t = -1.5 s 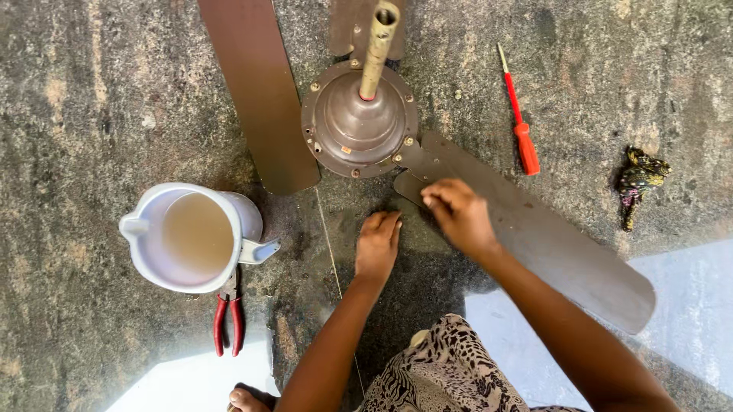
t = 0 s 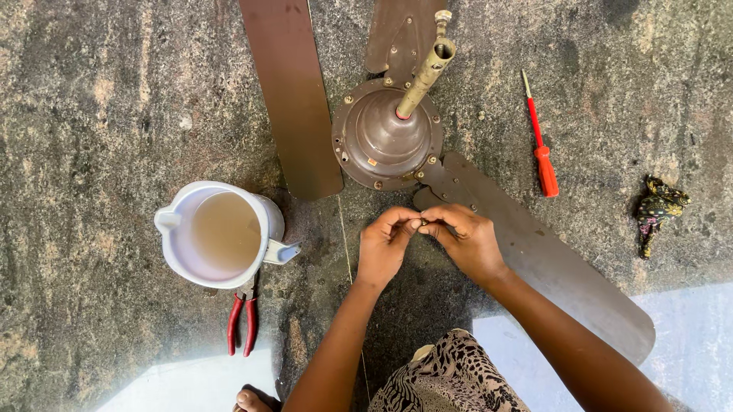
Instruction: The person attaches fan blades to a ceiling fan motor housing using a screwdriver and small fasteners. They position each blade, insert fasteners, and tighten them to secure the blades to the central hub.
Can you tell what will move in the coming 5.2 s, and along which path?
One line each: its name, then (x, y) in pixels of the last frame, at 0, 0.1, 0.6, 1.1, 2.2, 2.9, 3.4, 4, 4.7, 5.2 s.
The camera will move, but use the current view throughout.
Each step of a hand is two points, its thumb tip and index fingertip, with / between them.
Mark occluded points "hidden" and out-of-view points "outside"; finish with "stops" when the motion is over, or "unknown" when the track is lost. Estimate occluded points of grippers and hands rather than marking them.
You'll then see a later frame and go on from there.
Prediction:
brown ceiling fan motor with downrod and two blades: (387, 134) (387, 134) (387, 134) (387, 134) (429, 147) (426, 150) (409, 135) (393, 80) (399, 92) (399, 92)
loose brown fan blade: (291, 89) (291, 89) (291, 89) (291, 89) (291, 89) (290, 100) (293, 107) (297, 147) (338, 167) (332, 207)
small metal screw: (421, 222) (422, 221) (420, 225) (438, 203) (428, 205) (446, 197) hidden hidden hidden hidden
red screwdriver: (539, 141) (539, 141) (539, 141) (538, 133) (549, 111) stops
dark multicolored rag: (659, 211) (659, 211) (659, 211) (660, 175) (684, 47) (669, 21) stops
left hand: (417, 222)/(419, 217) (417, 223)/(418, 217) (354, 174)/(360, 168) (350, 155)/(327, 130) (396, 183)/(375, 170) (339, 165)/(281, 131) (322, 167)/(315, 165) (322, 230)/(314, 226) (333, 303)/(334, 273) (353, 301)/(338, 275)
right hand: (426, 226)/(428, 212) (426, 226)/(428, 213) (417, 232)/(423, 224) (438, 203)/(446, 194) (433, 210)/(434, 198) (446, 204)/(454, 193) (424, 176)/(432, 171) (413, 113)/(417, 105) (361, 171)/(360, 173) (361, 192)/(366, 190)

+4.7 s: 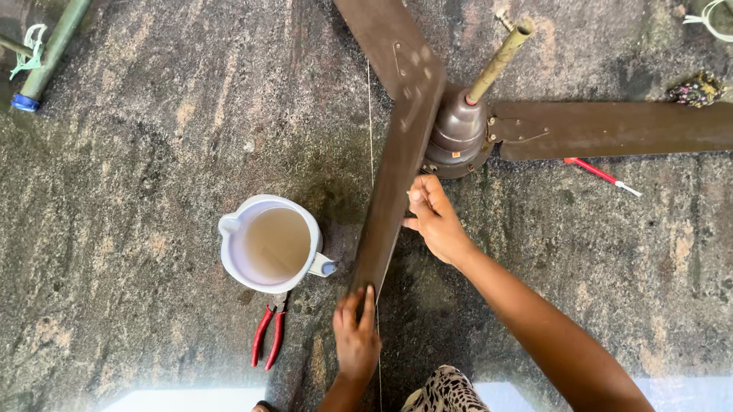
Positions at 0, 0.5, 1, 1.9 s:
loose brown fan blade: (396, 183) (382, 221) (398, 262) (392, 265)
left hand: (361, 321)/(368, 290) (383, 320)/(371, 292) (393, 230)/(378, 200) (385, 237)/(383, 207)
right hand: (411, 193)/(409, 195) (403, 216)/(407, 215) (421, 250)/(421, 250) (413, 273)/(414, 272)

